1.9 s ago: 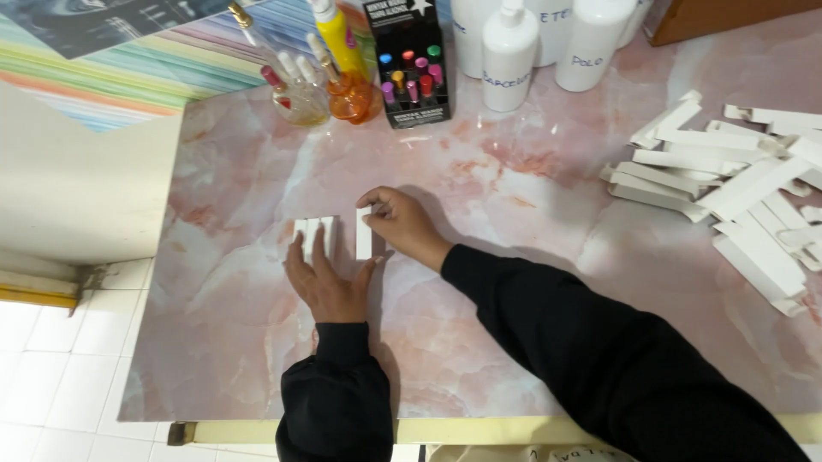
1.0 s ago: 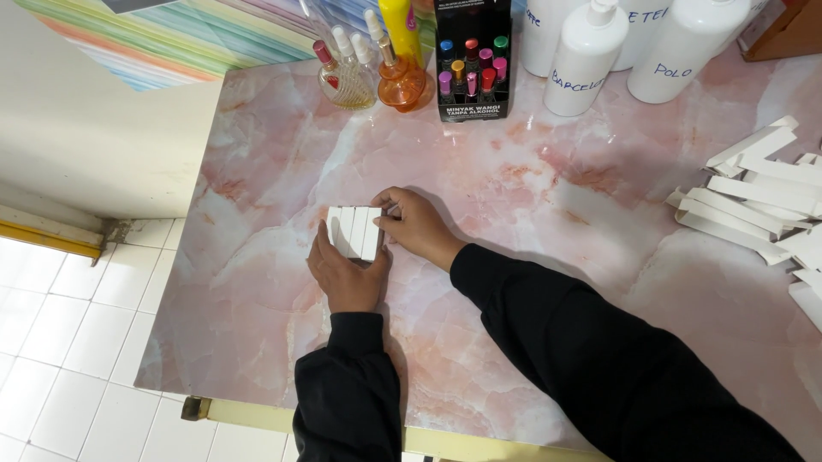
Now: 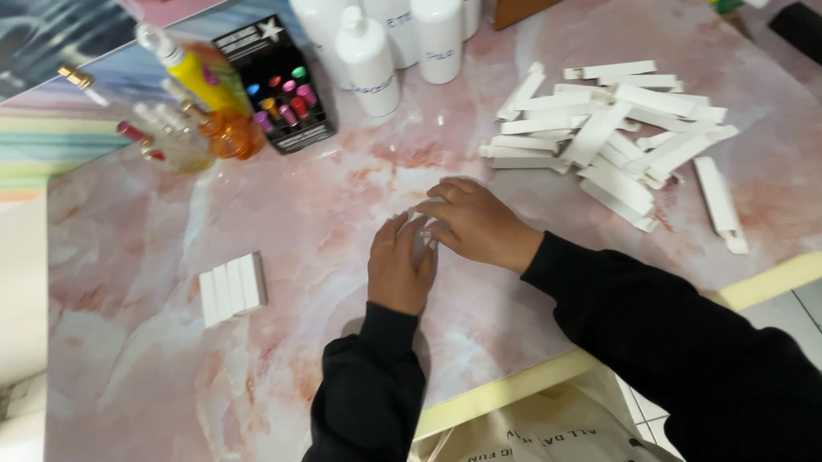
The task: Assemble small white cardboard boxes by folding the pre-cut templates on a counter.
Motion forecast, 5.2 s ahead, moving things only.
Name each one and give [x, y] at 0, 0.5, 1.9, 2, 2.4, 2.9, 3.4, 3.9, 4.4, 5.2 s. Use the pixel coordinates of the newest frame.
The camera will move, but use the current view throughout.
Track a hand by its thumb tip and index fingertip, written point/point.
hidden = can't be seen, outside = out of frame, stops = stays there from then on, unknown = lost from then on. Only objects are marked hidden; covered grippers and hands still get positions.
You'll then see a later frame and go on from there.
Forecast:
white cardboard box template with open flaps: [618, 194] [618, 194] [457, 200] [418, 197] [415, 201] [417, 201] [410, 200] [416, 199] [415, 200] [429, 204]
left hand: [433, 244]/[424, 218] [455, 232]/[453, 212] [451, 197]/[434, 186] [424, 197]/[402, 183] [406, 204]/[391, 196] [391, 199]/[385, 191] [387, 204]/[378, 193] [394, 207]/[382, 195] [403, 204]/[395, 196] [408, 206]/[402, 200]
right hand: [431, 229]/[421, 210] [472, 234]/[456, 209] [495, 206]/[488, 192] [448, 205]/[442, 194] [434, 205]/[434, 180] [443, 187]/[441, 175] [440, 199]/[439, 186] [447, 193]/[442, 185] [441, 197]/[446, 192] [444, 197]/[444, 185]

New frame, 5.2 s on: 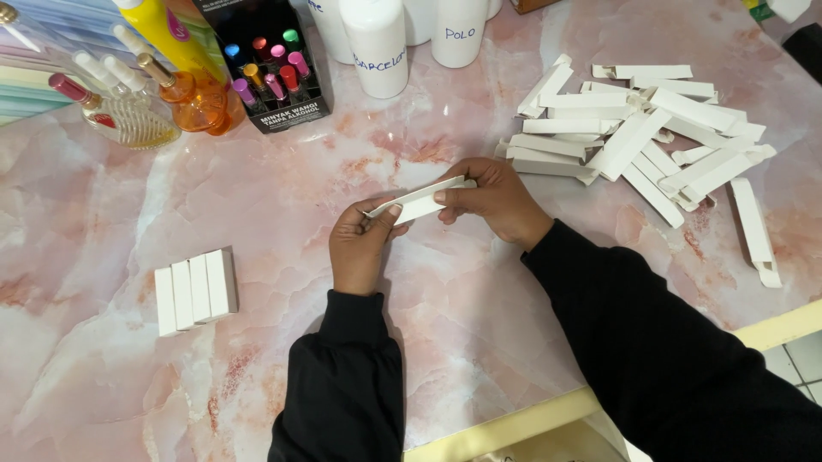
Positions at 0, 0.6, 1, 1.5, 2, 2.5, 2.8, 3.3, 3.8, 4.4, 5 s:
white cardboard box template with open flaps: [416, 201] [411, 206] [415, 206] [408, 206] [405, 211] [406, 212] [399, 220] [400, 219] [414, 205] [426, 198] [409, 183]
left hand: [397, 204]/[390, 197] [397, 207]/[370, 179] [402, 210]/[378, 189] [387, 204]/[359, 184] [414, 229]/[385, 184] [406, 222]/[389, 199] [409, 216]/[396, 210] [378, 208]/[373, 197] [371, 201]/[359, 190] [403, 209]/[391, 204] [389, 207]/[375, 203]
right hand: [437, 198]/[437, 184] [439, 203]/[432, 193] [432, 204]/[428, 188] [425, 216]/[422, 183] [425, 211]/[418, 183] [417, 241]/[412, 199] [419, 221]/[416, 218] [425, 220]/[419, 212] [421, 214]/[409, 196] [421, 205]/[416, 184] [437, 196]/[443, 164]

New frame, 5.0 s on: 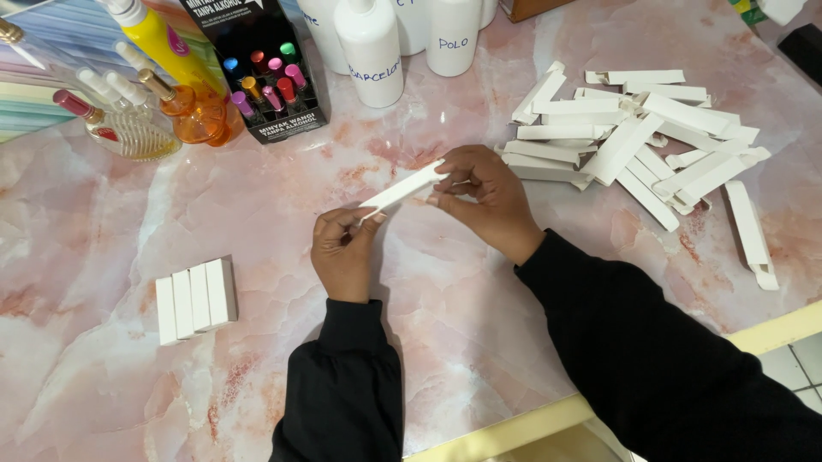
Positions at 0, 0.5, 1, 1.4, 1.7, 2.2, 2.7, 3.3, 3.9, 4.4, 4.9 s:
white cardboard box template with open flaps: [405, 189] [408, 186] [403, 201] [401, 200] [407, 193] [409, 193] [416, 189] [413, 207] stops
left hand: [386, 213]/[372, 208] [389, 213]/[377, 211] [387, 215]/[370, 215] [378, 211]/[352, 196] [387, 214]/[370, 198] [391, 221]/[395, 213] [389, 219]/[379, 193] [381, 219]/[370, 196] [386, 220]/[373, 191] [379, 227]/[364, 198] [373, 219]/[361, 200]
right hand: [432, 201]/[437, 169] [439, 179]/[436, 172] [427, 204]/[424, 191] [424, 214]/[420, 205] [433, 187]/[435, 166] [455, 160]/[448, 162] [450, 177]/[443, 149] [438, 194]/[434, 163] [448, 174]/[439, 158] [451, 181]/[451, 170] [447, 187]/[448, 178]

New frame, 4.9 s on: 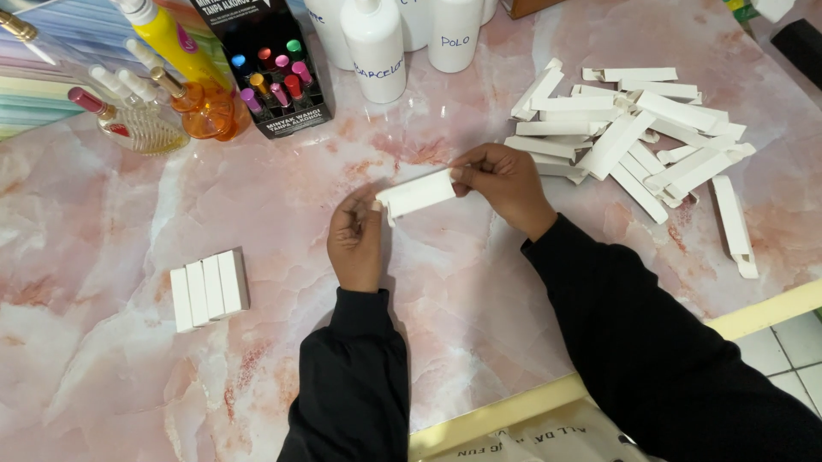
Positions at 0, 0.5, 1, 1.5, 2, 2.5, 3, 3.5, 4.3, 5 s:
white cardboard box template with open flaps: [419, 194] [403, 205] [411, 211] [417, 204] [417, 221] [408, 211] [413, 211] [410, 225] [409, 213] [415, 223]
left hand: [375, 204]/[363, 185] [391, 212]/[374, 193] [403, 216]/[371, 205] [391, 215]/[389, 216] [418, 232]/[381, 210] [389, 217]/[367, 201] [394, 222]/[382, 200] [402, 229]/[389, 223] [401, 220]/[364, 185] [408, 227]/[389, 203]
right hand: [450, 172]/[451, 163] [436, 199]/[432, 184] [421, 225]/[412, 191] [427, 217]/[419, 183] [425, 219]/[415, 206] [428, 219]/[422, 206] [435, 206]/[427, 192] [424, 224]/[424, 221] [428, 206]/[425, 191] [415, 243]/[402, 213]

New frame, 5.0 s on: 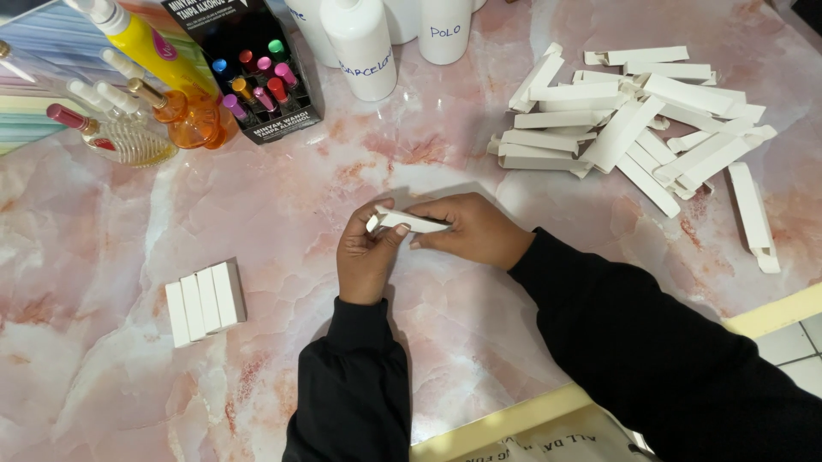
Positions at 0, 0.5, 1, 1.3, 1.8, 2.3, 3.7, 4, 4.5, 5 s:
white cardboard box template with open flaps: [408, 221] [411, 210] [411, 214] [409, 204] [405, 194] [399, 195] [397, 225] [400, 223] [394, 228] [393, 214]
left hand: [403, 224]/[383, 201] [392, 212]/[381, 205] [379, 216]/[375, 207] [372, 212]/[365, 202] [367, 210]/[357, 197] [353, 207]/[349, 197] [396, 225]/[386, 222] [369, 213]/[367, 207] [362, 214]/[360, 206] [389, 219]/[370, 192]
right hand: [408, 242]/[394, 211] [425, 206]/[420, 182] [429, 202]/[424, 178] [435, 188]/[436, 170] [444, 184]/[443, 167] [440, 196]/[440, 178] [421, 223]/[411, 214] [417, 229]/[410, 217] [417, 231]/[409, 224] [413, 235]/[404, 206]

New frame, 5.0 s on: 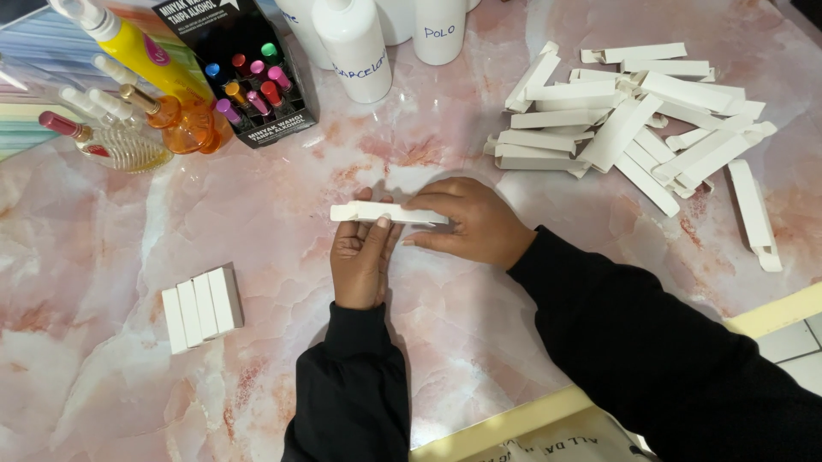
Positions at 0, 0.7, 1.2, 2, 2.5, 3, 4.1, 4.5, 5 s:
white cardboard box template with open flaps: [390, 214] [396, 225] [409, 215] [427, 208] [437, 211] [427, 204] [423, 230] [419, 215] [422, 221]
left hand: [387, 220]/[368, 192] [391, 221]/[381, 204] [411, 227]/[396, 205] [424, 237]/[416, 215] [421, 235]/[416, 216] [434, 229]/[410, 190] [424, 243]/[418, 212] [418, 231]/[383, 185] [420, 232]/[400, 191]
right hand: [411, 235]/[402, 206] [413, 226]/[406, 220] [417, 216]/[415, 200] [417, 191]/[419, 174] [438, 164]/[437, 178] [435, 171]/[429, 176] [420, 216]/[408, 175] [420, 214]/[417, 174] [418, 215]/[414, 181]

